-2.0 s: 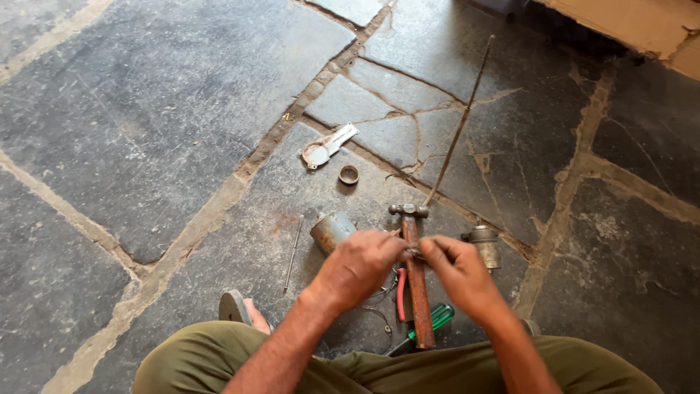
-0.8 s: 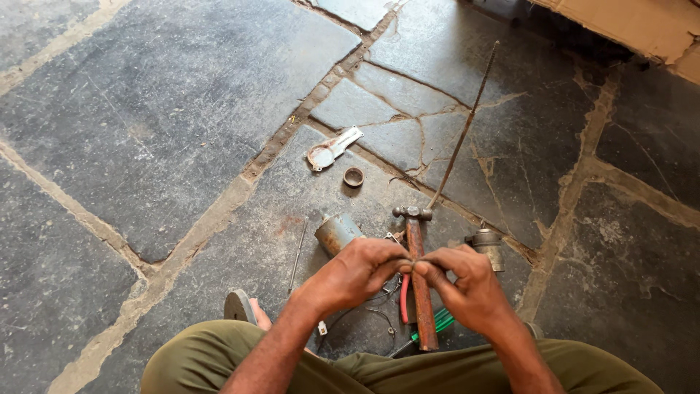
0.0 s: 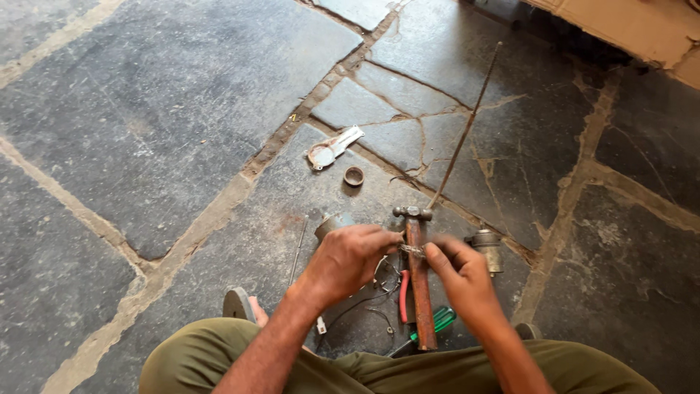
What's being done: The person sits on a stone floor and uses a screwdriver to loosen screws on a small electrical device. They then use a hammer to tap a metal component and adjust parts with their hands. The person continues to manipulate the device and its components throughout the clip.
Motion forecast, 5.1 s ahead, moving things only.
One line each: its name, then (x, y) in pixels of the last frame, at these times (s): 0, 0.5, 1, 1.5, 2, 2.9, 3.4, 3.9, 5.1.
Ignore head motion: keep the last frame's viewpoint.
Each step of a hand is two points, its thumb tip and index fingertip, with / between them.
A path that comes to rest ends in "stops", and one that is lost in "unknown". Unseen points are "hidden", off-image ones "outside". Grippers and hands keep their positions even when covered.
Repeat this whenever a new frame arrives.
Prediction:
small twisted piece of wire: (411, 251) (412, 250) (414, 251) (417, 248) (412, 236) (409, 239) (390, 227) (413, 244) (393, 252)
left hand: (394, 249)/(396, 241) (387, 243)/(404, 239) (398, 255)/(403, 245) (411, 261)/(413, 251) (402, 250)/(402, 241) (412, 255)/(412, 231) (392, 229)/(390, 215) (410, 250)/(419, 233) (392, 267)/(393, 247)
right hand: (429, 248)/(421, 247) (422, 250)/(420, 266) (425, 256)/(428, 238) (430, 240)/(429, 221) (411, 249)/(424, 229) (413, 247)/(403, 241) (390, 263)/(396, 252) (415, 258)/(412, 234) (400, 251)/(400, 248)

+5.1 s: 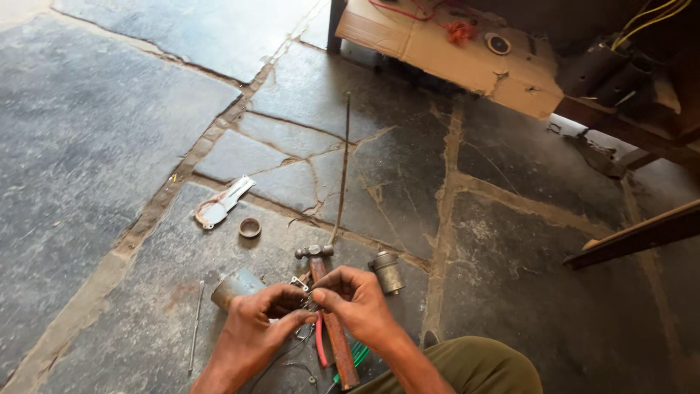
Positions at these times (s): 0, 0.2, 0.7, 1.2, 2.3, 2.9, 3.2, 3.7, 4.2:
ball-peen hammer with wooden handle: (330, 315) (330, 315) (330, 315) (330, 315) (351, 300) (348, 296) (356, 300) (349, 295) (367, 262)
thin metal punch rod: (197, 327) (197, 327) (197, 327) (197, 327) hidden (205, 300) (193, 293) (237, 288) (279, 291)
left hand: (309, 315)/(307, 293) (306, 314)/(301, 301) (288, 273)/(277, 252) (274, 265)/(261, 243) (266, 274)/(238, 267) (213, 314)/(195, 297) (192, 296)/(182, 286) (250, 251)/(258, 249) (286, 301)/(288, 302)
right hand: (316, 295)/(316, 292) (313, 295)/(315, 290) (480, 133)/(522, 109) (417, 251)/(425, 241) (375, 333)/(378, 337) (370, 332)/(370, 306) (370, 295)/(384, 275) (356, 305)/(362, 274) (366, 248)/(368, 253)

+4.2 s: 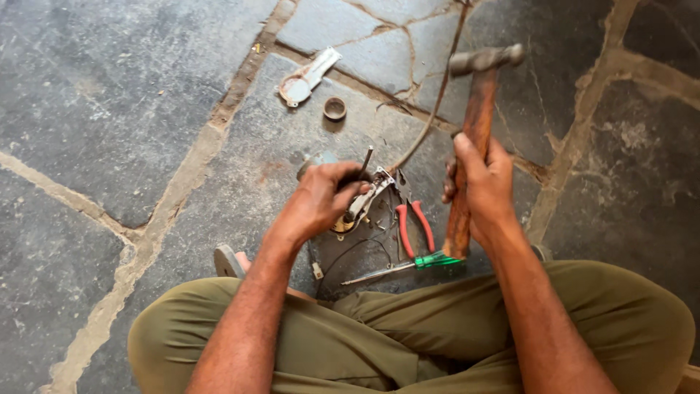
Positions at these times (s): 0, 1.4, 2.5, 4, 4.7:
ball-peen hammer with wooden handle: (471, 148) (472, 162) (476, 165) (501, 196) (489, 209)
thin metal punch rod: (362, 172) (378, 162) (386, 166) (389, 170) (390, 172)
left hand: (365, 186)/(366, 188) (376, 180)/(375, 173) (378, 185)/(381, 177) (378, 190)/(381, 183) (378, 189)/(379, 183)
right hand: (461, 141)/(461, 147) (474, 141)/(460, 148) (469, 147)/(465, 139) (502, 175)/(485, 175) (472, 192)/(475, 156)

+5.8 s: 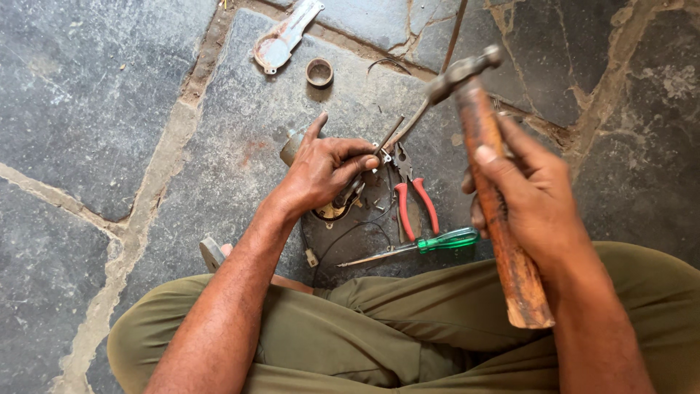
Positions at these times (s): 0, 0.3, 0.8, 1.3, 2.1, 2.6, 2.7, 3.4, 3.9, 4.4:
ball-peen hammer with wooden handle: (495, 189) (516, 158) (511, 172) (487, 183) (513, 169) (501, 171) (503, 169) (500, 170) (462, 172) (449, 196)
thin metal punch rod: (383, 143) (383, 143) (376, 142) (378, 145) (374, 140) (373, 143) (365, 138) (354, 136) (359, 137) (352, 139)
left hand: (374, 162)/(375, 153) (374, 163)/(376, 152) (369, 161)/(372, 151) (370, 165)/(371, 156) (363, 160)/(365, 155) (366, 165)/(365, 153) (360, 159)/(360, 152) (352, 158)/(348, 161) stops
right hand: (481, 155)/(485, 112) (502, 123)/(495, 97) (506, 134)/(504, 94) (469, 148)/(475, 106) (510, 127)/(502, 91) (497, 129)/(493, 97) (498, 129)/(493, 95) (492, 134)/(495, 97) (445, 141)/(449, 95) (412, 157)/(405, 119)

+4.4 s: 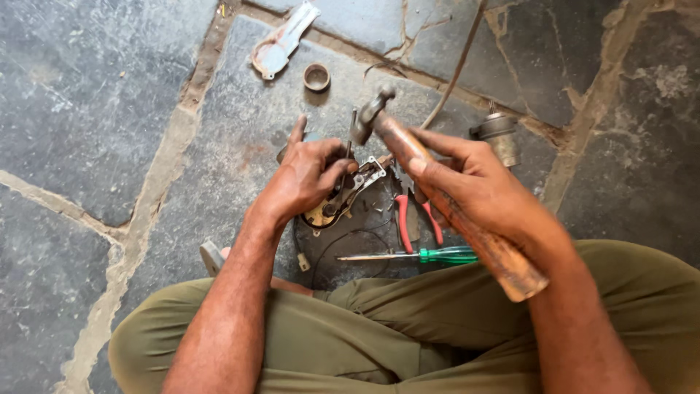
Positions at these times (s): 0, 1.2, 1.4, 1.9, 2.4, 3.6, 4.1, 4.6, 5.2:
ball-peen hammer with wooden handle: (446, 197) (467, 184) (509, 144) (460, 198) (533, 181) (480, 256) (484, 255) (485, 255) (518, 240)
thin metal punch rod: (350, 142) (369, 146) (372, 148) (365, 147) (379, 153) (389, 163) (389, 167) (391, 170) (394, 173)
left hand: (350, 161)/(345, 165) (363, 170)/(361, 161) (365, 171)/(365, 161) (361, 163)/(362, 155) (370, 174)/(371, 164) (371, 182)/(375, 173) (373, 185)/(378, 177) stops
right hand: (409, 159)/(402, 121) (449, 150)/(446, 115) (510, 106)/(517, 62) (444, 158)/(436, 123) (536, 126)/(490, 115) (472, 223)/(477, 182) (478, 216)/(479, 178) (477, 216)/(479, 178) (500, 209)/(500, 183)

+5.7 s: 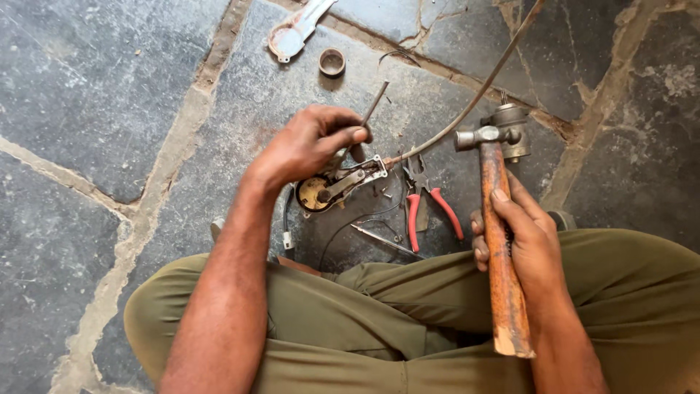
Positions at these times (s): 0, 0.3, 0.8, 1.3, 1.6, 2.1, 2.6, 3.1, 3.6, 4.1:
ball-peen hammer with wooden handle: (499, 235) (494, 235) (492, 235) (492, 232) (514, 230) (530, 223) (526, 229) (518, 236) (463, 309) (501, 321)
thin metal punch rod: (370, 111) (384, 146) (377, 152) (375, 173) (410, 207) (431, 202) (432, 196) (428, 200) (414, 203) (411, 202)
left hand: (357, 138)/(361, 142) (369, 162)/(375, 156) (362, 171)/(365, 164) (360, 188)/(363, 177) (390, 212)/(406, 197) (438, 210)/(430, 204) (440, 205)/(425, 202) (433, 210)/(419, 205) (418, 210)/(406, 207) (413, 211)/(400, 209)
right hand: (498, 194)/(492, 161) (490, 195)/(487, 163) (487, 195)/(484, 163) (486, 190)/(484, 158) (520, 194)/(505, 176) (539, 182)/(520, 177) (532, 188)/(511, 176) (525, 197)/(504, 184) (456, 293)/(478, 254) (487, 310)/(530, 262)

